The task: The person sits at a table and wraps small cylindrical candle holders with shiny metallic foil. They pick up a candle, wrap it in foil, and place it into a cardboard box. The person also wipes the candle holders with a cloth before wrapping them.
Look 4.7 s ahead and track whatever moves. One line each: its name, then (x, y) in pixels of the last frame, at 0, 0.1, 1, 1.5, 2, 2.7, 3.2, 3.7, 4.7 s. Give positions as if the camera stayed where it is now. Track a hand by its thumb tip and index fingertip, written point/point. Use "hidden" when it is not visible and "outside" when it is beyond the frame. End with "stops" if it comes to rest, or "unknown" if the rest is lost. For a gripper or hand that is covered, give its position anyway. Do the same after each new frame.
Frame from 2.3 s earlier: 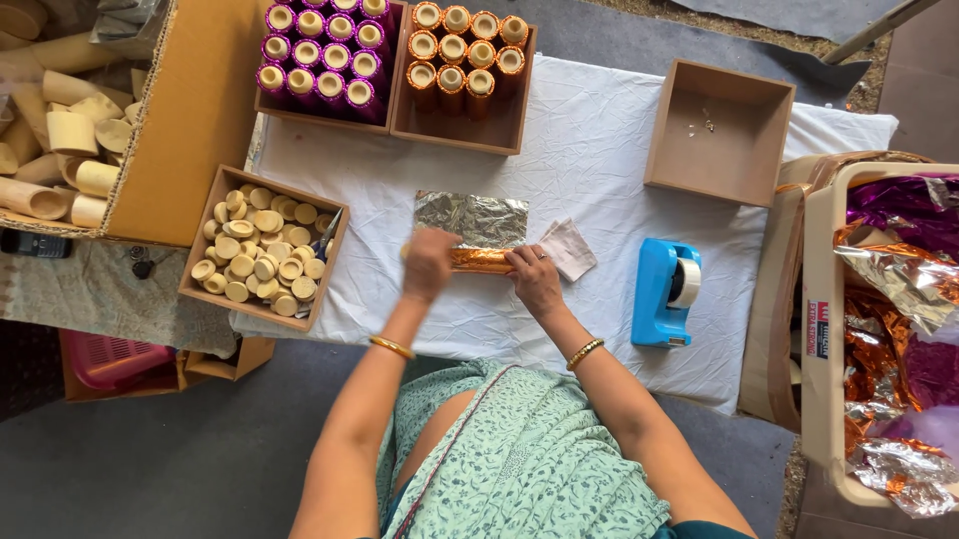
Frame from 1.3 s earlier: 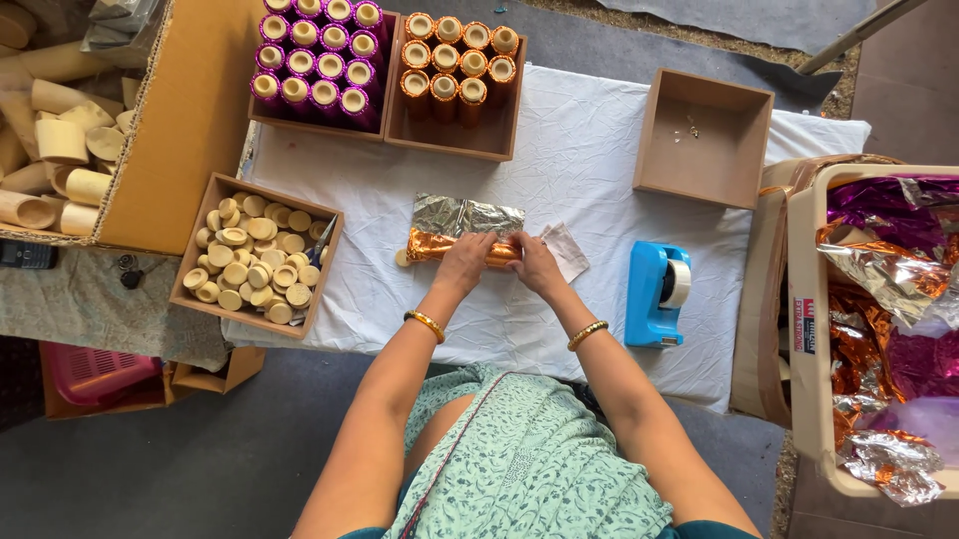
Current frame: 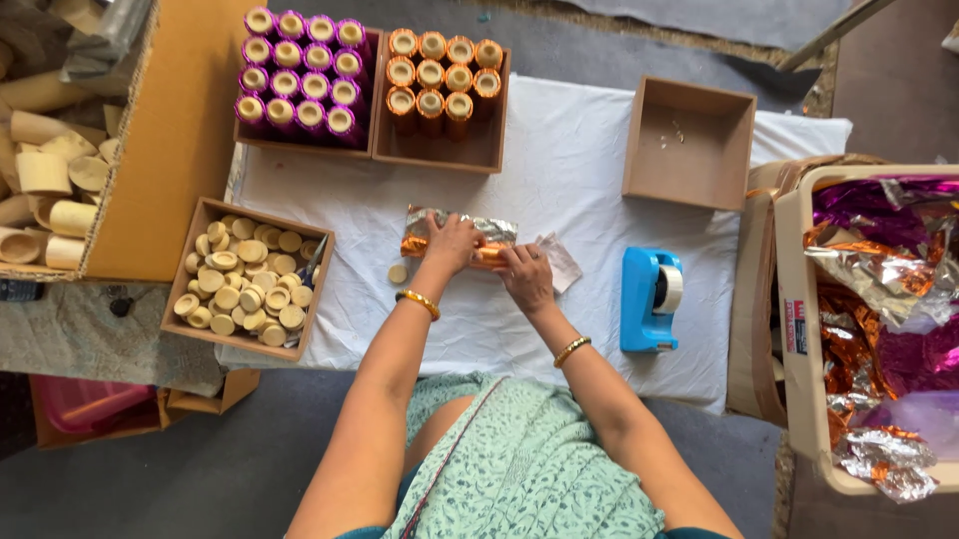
left hand: (477, 258)/(480, 247) (479, 254)/(483, 242) (479, 263)/(476, 244) (480, 262)/(476, 243) (477, 262)/(478, 238) (470, 261)/(477, 219) (464, 252)/(471, 246) (476, 263)/(474, 248) (471, 259)/(479, 244)
right hand: (495, 270)/(501, 250) (497, 273)/(502, 253) (511, 236)/(519, 226) (504, 228)/(507, 225) (489, 238)/(489, 231) (494, 239)/(485, 242) (479, 278)/(479, 250) (483, 268)/(483, 246) (485, 272)/(484, 242)

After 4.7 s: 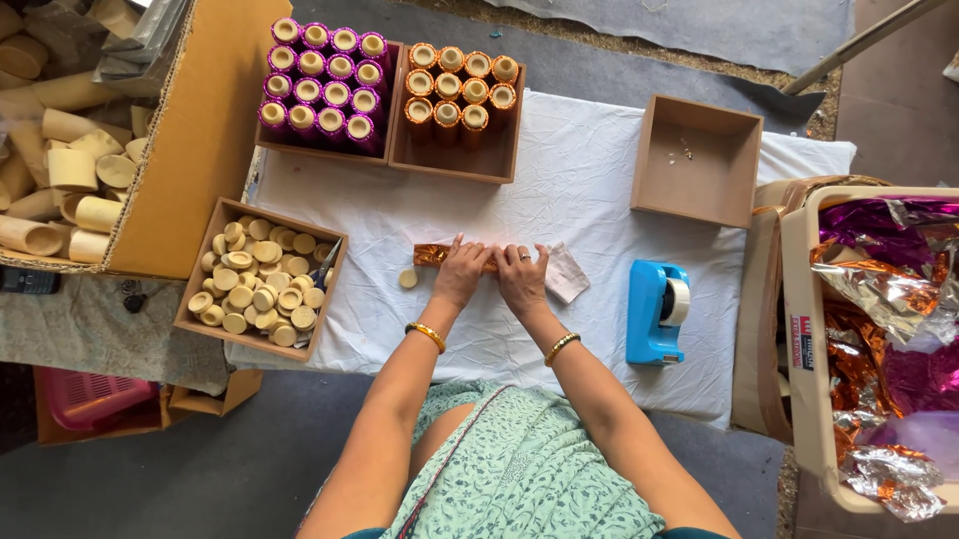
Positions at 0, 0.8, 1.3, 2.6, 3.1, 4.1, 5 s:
orange foil-wrapped cylinder: (469, 258) (477, 248) (500, 262) (490, 257) (499, 269) (487, 273) (486, 269)
left hand: (481, 261)/(489, 247) (443, 279)/(431, 255) (489, 279)/(486, 253) (490, 270)/(481, 267) (493, 270)/(497, 260) (480, 271)/(484, 257) (482, 304)/(493, 271)
right hand: (495, 274)/(495, 245) (488, 275)/(490, 249) (484, 282)/(492, 266) (482, 286)/(489, 264) (487, 282)/(489, 263) (477, 288)/(484, 260) (485, 282)/(486, 259)

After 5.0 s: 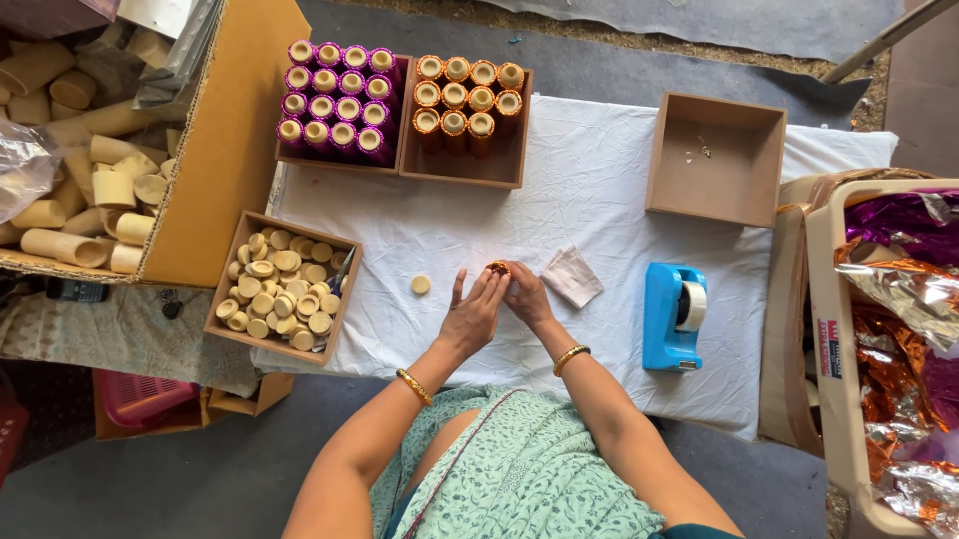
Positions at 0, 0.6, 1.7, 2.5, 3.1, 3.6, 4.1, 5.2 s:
left hand: (494, 307)/(503, 274) (501, 274)/(499, 251) (499, 277)/(508, 262) (504, 278)/(504, 266) (491, 282)/(489, 261) (503, 285)/(507, 259) (494, 285)/(500, 265) (503, 285)/(504, 267)
right hand: (498, 286)/(498, 263) (489, 288)/(497, 262) (494, 292)/(502, 265) (492, 291)/(500, 258) (498, 287)/(507, 257) (508, 284)/(508, 264) (512, 288)/(512, 251) (525, 261)/(526, 261)

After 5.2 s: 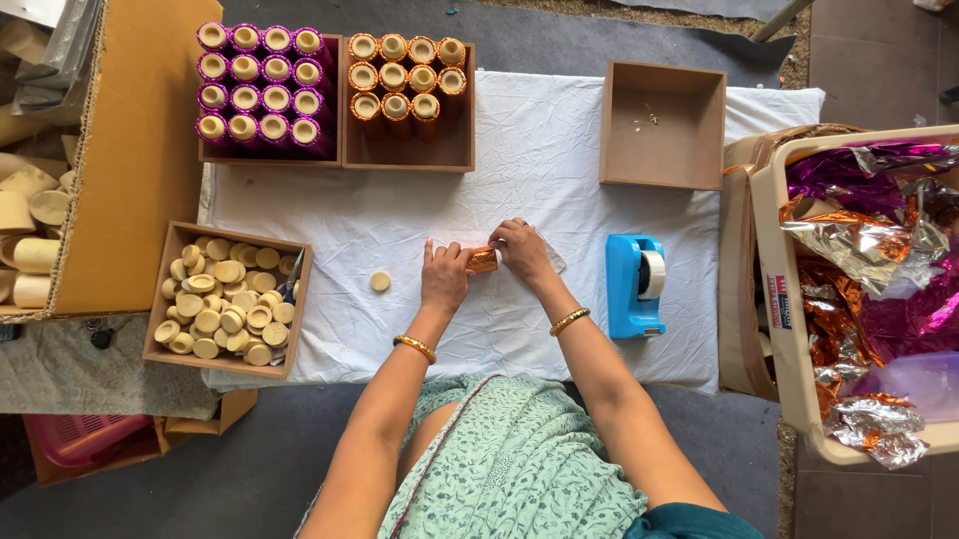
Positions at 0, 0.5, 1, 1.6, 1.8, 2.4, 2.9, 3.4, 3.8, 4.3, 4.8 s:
right hand: (491, 245)/(492, 245) (508, 268)/(509, 265) (676, 348)/(676, 349) (645, 338)/(645, 338) (627, 340)/(628, 339) (652, 353)/(651, 358) (604, 364)/(604, 369) (499, 263)/(498, 265) (491, 256)/(496, 262) (493, 262)/(519, 272) (485, 271)/(473, 241)

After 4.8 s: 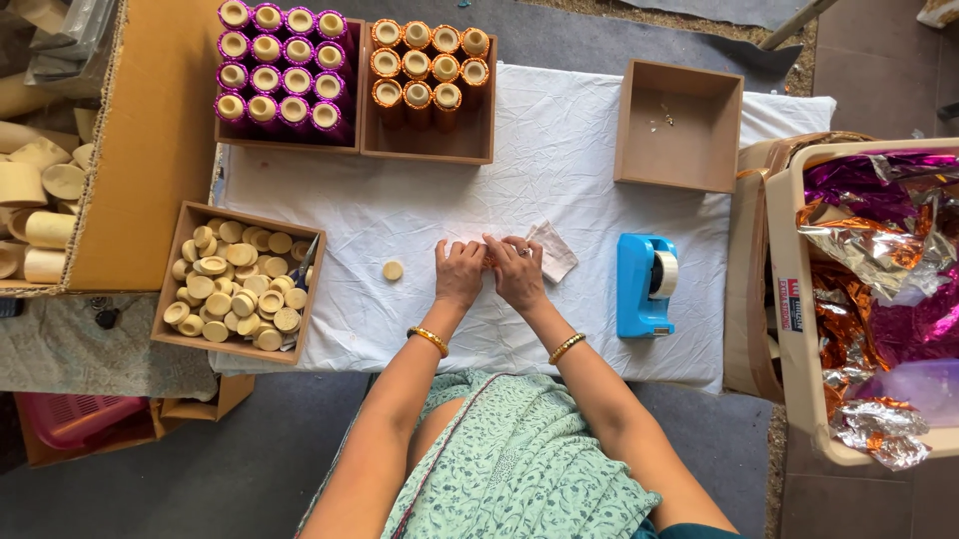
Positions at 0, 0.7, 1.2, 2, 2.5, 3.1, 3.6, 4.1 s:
orange foil-wrapped cylinder: (484, 256) (481, 254) (490, 253) (496, 254) (484, 181) stops
round wooden cap: (393, 271) (393, 271) (393, 271) (393, 271) (393, 271) (398, 267) (425, 273) (494, 259)
left hand: (481, 260)/(485, 249) (477, 250)/(473, 216) (501, 277)/(491, 234) (494, 255)/(484, 234) (414, 301)/(386, 279) (412, 284)/(396, 249) (437, 275)/(430, 263) (470, 259)/(472, 247)
right hand: (496, 264)/(485, 233) (483, 262)/(478, 248) (494, 269)/(495, 240) (488, 271)/(494, 243) (477, 198)/(501, 165) (473, 191)/(502, 159) (537, 245)/(548, 222) (542, 274)/(551, 263)

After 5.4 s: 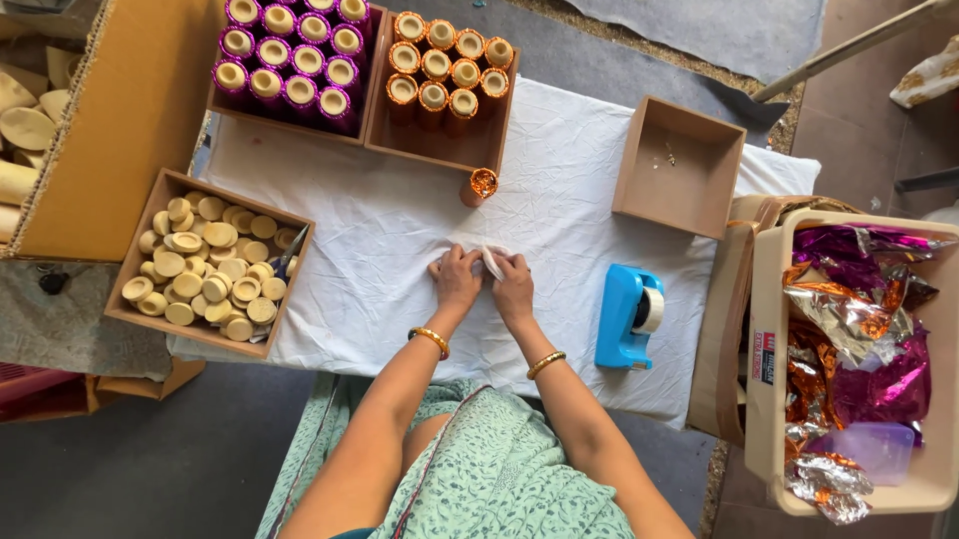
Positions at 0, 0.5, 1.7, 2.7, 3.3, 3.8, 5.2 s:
small folded pale cloth: (491, 262) (489, 251) (520, 267) (488, 257) (486, 259) (481, 247) (481, 240)
left hand: (483, 276)/(483, 260) (492, 283)/(478, 256) (485, 279)/(486, 253) (474, 263)/(473, 252) (472, 269)/(474, 255) (478, 270)/(472, 251) (468, 258)/(469, 226)
right hand: (494, 273)/(488, 256) (503, 269)/(497, 248) (516, 277)/(520, 258) (496, 271)/(491, 258) (492, 277)/(485, 255) (486, 264)/(482, 242) (477, 262)/(467, 251)

